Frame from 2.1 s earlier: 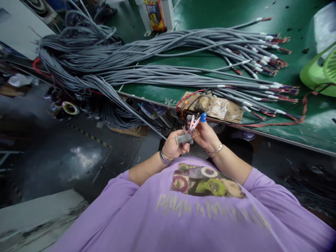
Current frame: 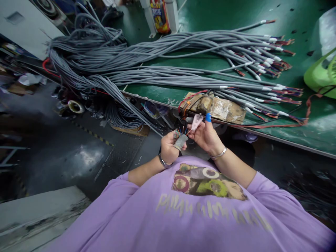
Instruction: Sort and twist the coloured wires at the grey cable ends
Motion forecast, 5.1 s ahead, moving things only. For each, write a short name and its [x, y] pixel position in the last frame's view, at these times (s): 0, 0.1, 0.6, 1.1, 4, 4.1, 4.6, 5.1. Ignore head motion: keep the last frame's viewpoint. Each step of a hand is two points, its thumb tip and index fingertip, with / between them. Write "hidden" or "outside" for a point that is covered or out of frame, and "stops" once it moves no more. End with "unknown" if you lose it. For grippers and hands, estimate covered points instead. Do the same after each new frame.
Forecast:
large bundle of grey cables: [178, 76] [178, 76] [178, 76] [178, 76] [178, 76] [178, 76] [178, 76] [166, 70]
left hand: [186, 137]/[185, 140] [187, 136]/[184, 139] [187, 136]/[185, 138] [188, 138]/[185, 141] [200, 96]/[200, 105] [201, 95]/[201, 103] [196, 94]/[203, 84] [196, 90]/[200, 85]
right hand: [205, 111]/[192, 122] [200, 114]/[194, 122] [203, 114]/[195, 123] [204, 110]/[195, 119] [248, 110]/[244, 110] [248, 111]/[244, 110] [247, 110]/[242, 108] [248, 108]/[241, 107]

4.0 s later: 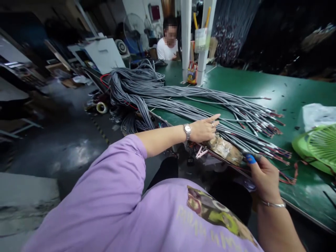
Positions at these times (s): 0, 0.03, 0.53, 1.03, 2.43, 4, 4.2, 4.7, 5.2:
large bundle of grey cables: [178, 109] [178, 109] [178, 109] [186, 110] [157, 141] [173, 152] [172, 152] [162, 159] [170, 157]
left hand: [210, 134]/[208, 140] [211, 133]/[209, 139] [206, 131]/[213, 125] [207, 128]/[211, 125] [179, 153]/[171, 154] [192, 112]/[193, 110] [177, 147]/[177, 146] [181, 138]/[184, 136] [194, 122]/[196, 121]
right hand: [247, 157]/[245, 156] [247, 158]/[245, 156] [247, 157]/[242, 154] [247, 156]/[242, 153] [230, 166]/[232, 159] [204, 171]/[198, 164] [209, 171]/[203, 159] [189, 173]/[179, 175] [193, 174]/[185, 178]

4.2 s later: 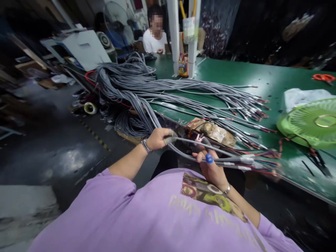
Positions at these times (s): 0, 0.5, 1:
large bundle of grey cables: [171, 143] [161, 150] [168, 149]
left hand: [175, 138]/[174, 137] [178, 129]/[180, 127] [189, 114]/[191, 113]
right hand: [207, 155]/[200, 145] [188, 159]/[179, 163] [193, 160]/[185, 165]

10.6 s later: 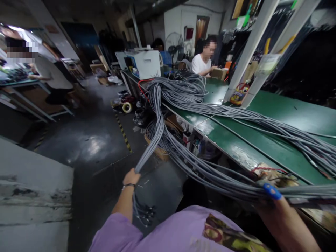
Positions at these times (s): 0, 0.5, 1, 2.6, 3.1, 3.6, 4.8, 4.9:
large bundle of grey cables: [197, 168] [188, 172] [191, 177] [235, 120] [229, 137] [222, 137] [244, 145] [232, 140]
left hand: [142, 175]/[141, 172] [181, 94]/[186, 95] [213, 113]/[218, 114] outside [280, 161]/[284, 155] [244, 155]/[245, 144] [261, 142]/[248, 140] unknown

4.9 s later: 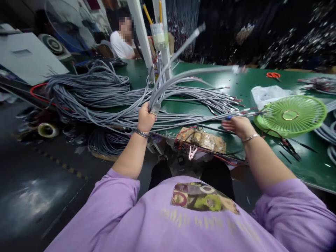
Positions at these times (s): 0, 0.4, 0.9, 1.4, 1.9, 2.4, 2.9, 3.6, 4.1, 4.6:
small bunch of grey cables: [157, 118] [152, 143] [146, 156] [155, 179] [148, 174] [148, 181] [150, 180] [149, 176] stops
right hand: [227, 120]/[228, 120] [188, 119]/[182, 124] [181, 157]/[175, 139] [174, 173]/[173, 170] unknown

